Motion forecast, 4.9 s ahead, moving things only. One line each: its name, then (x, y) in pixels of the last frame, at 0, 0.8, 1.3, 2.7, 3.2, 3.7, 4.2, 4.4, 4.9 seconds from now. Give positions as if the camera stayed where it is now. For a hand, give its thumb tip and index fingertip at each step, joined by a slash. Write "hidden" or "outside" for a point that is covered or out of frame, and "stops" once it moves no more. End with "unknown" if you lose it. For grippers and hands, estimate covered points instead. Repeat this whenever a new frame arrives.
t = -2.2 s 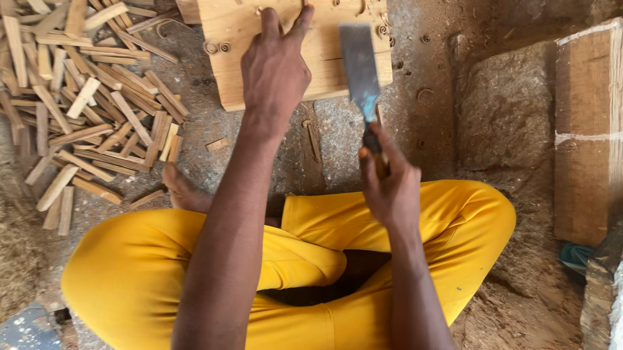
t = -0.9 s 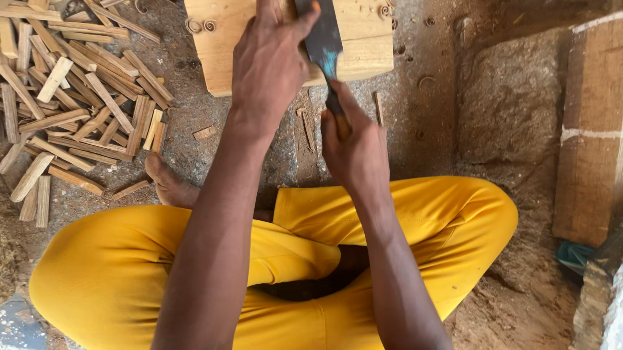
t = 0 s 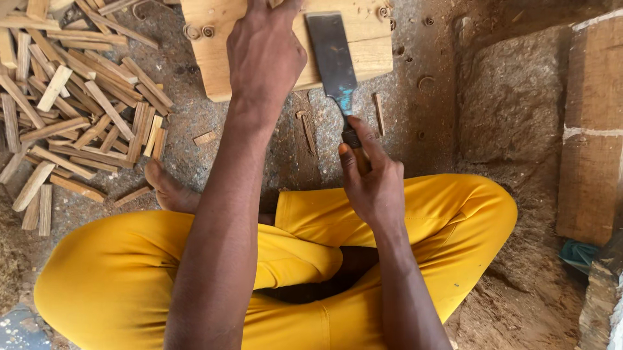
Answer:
wide chisel with wooden handle: (343, 95) (341, 92) (337, 87) (355, 100) (352, 103) (346, 102) (339, 94) stops
short thin wooden stick: hidden hidden hidden hidden (307, 15) (348, 48) (394, 90) (391, 99) (390, 111)
left hand: (284, 34)/outside (288, 35)/(290, 2) (280, 29)/outside outside (309, 15)/outside (368, 34)/(359, 12) (405, 93)/(429, 68) (393, 106)/(414, 88) (401, 112)/(406, 101)
right hand: (344, 149)/(353, 122) (340, 145)/(349, 119) (340, 139)/(344, 112) (353, 154)/(362, 125) (342, 155)/(358, 117) (327, 164)/(353, 117) (327, 166)/(340, 138) (329, 170)/(335, 158) (325, 175)/(329, 170)

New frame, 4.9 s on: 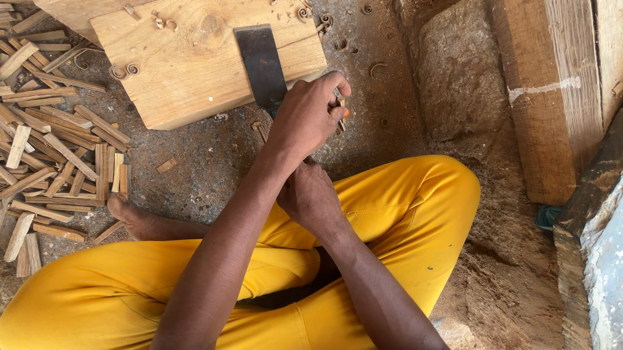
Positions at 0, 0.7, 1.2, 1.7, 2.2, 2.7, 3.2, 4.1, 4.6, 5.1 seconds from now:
short thin wooden stick: (342, 105) (344, 117) (323, 125) stops
thin wooden stick: hidden hidden hidden hidden hidden hidden hidden (209, 43) (226, 37) (221, 30)
left hand: (342, 106)/(345, 93) (343, 107)/(346, 95) (327, 85)/(333, 72) outside (88, 128)/(56, 127) (104, 99)/(82, 93) (221, 63)/(197, 55) (237, 91)/(216, 80) (238, 90)/(222, 60) (225, 71)/(219, 58)
right hand: (279, 181)/(283, 175) (278, 181)/(284, 177) (277, 176)/(282, 156) (269, 173)/(282, 124) (270, 172)/(282, 123) (273, 172)/(286, 121) (274, 168)/(286, 115) (276, 161)/(286, 110) (279, 163)/(287, 112) (282, 162)/(292, 115)

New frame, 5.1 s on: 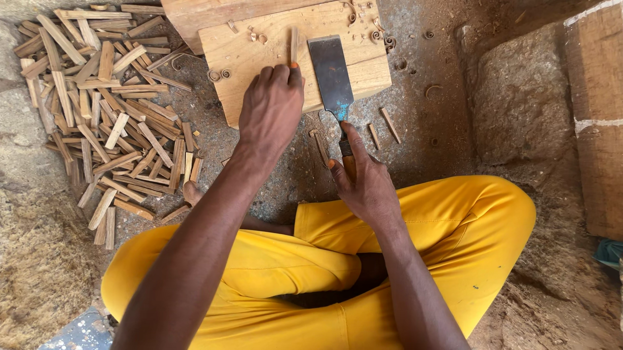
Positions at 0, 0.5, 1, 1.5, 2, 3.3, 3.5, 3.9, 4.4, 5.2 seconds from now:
wide chisel with wooden handle: (341, 110) (337, 109) (338, 108) (338, 108) (338, 108) (314, 136) (311, 134) (299, 123) (286, 79) (353, 117)
thin wooden stick: (294, 46) (292, 30) (283, 29) (281, 29) (283, 30) (284, 38) (282, 37) (282, 41) (286, 44) (292, 48)
left hand: (291, 81)/(287, 69) (285, 73)/(292, 47) (281, 71)/(288, 48) (283, 68)/(288, 54) (281, 69)/(287, 54) (280, 79)/(287, 57) (275, 77)/(286, 54) (310, 130)/(309, 100) (295, 91)/(289, 63) (264, 81)/(286, 41)
right hand: (334, 166)/(348, 124) (331, 163)/(346, 123) (332, 161)/(346, 122) (332, 160)/(346, 121) (338, 161)/(348, 125) (322, 191)/(326, 151) (319, 188)/(323, 149) (314, 188)/(316, 171) (295, 137)/(296, 128) (352, 168)/(363, 135)

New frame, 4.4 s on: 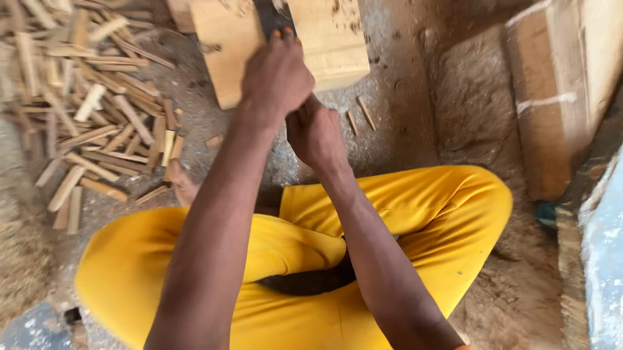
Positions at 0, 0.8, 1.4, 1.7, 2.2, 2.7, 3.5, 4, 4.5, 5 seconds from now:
wide chisel with wooden handle: (286, 53) (347, 93) (325, 108) (325, 105) (306, 79) (318, 70) (342, 96) (341, 96) (321, 111) (318, 109)
left hand: (293, 66)/(288, 40) (262, 56)/(286, 19) (264, 61)/(290, 35) (265, 61)/(290, 32) (284, 68)/(298, 48) (280, 65)/(275, 24) (278, 55)/(281, 33) (287, 49)/(287, 32) (278, 57)/(287, 31) (282, 62)/(287, 30)
right hand: (293, 108)/(294, 100) (345, 139)/(355, 109) (329, 154)/(335, 125) (329, 150)/(333, 121) (310, 122)/(312, 89) (315, 112)/(322, 83) (338, 142)/(349, 113) (338, 144)/(348, 115) (325, 160)/(331, 129) (322, 159)/(329, 127)

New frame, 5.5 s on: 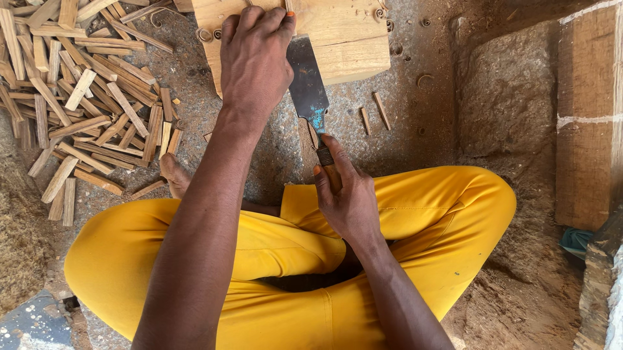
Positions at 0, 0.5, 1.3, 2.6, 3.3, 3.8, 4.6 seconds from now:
wide chisel with wooden handle: (315, 114) (312, 114) (299, 63) (328, 116) (319, 112) (320, 110) (302, 54)
left hand: (280, 55)/(285, 16) (283, 55)/(294, 24) (298, 63)/(300, 31) (273, 51)/(289, 19) (275, 51)/(289, 17) (273, 51)/(289, 12) (275, 36)/outside
right hand: (317, 171)/(326, 135) (314, 170)/(323, 137) (296, 115)/(304, 96) (326, 168)/(336, 138) (318, 164)/(327, 134) (319, 163)/(328, 132) (300, 106)/(306, 69)

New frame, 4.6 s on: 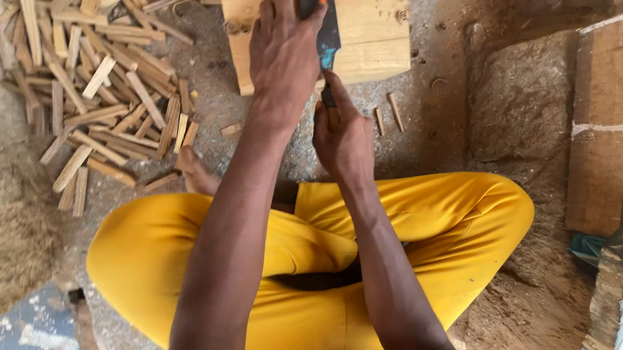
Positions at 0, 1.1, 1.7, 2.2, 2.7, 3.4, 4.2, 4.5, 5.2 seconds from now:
wide chisel with wooden handle: (327, 54) (369, 98) (359, 116) (338, 115) (339, 113) (328, 80) (368, 77) (355, 117) (341, 114)
left hand: (300, 36)/outside (308, 42)/(312, 16) (296, 40)/(316, 15) (299, 49)/(314, 14) (300, 52)/(315, 15) (328, 82)/(323, 71) (307, 46)/(308, 17) (312, 45)/(317, 25) (303, 50)/(314, 21)
right hand: (323, 105)/(332, 69) (361, 146)/(374, 121) (356, 165)/(365, 138) (343, 170)/(348, 138) (343, 167)/(349, 136) (325, 150)/(337, 124) (357, 134)/(368, 109) (351, 168)/(362, 141) (342, 165)/(351, 137)

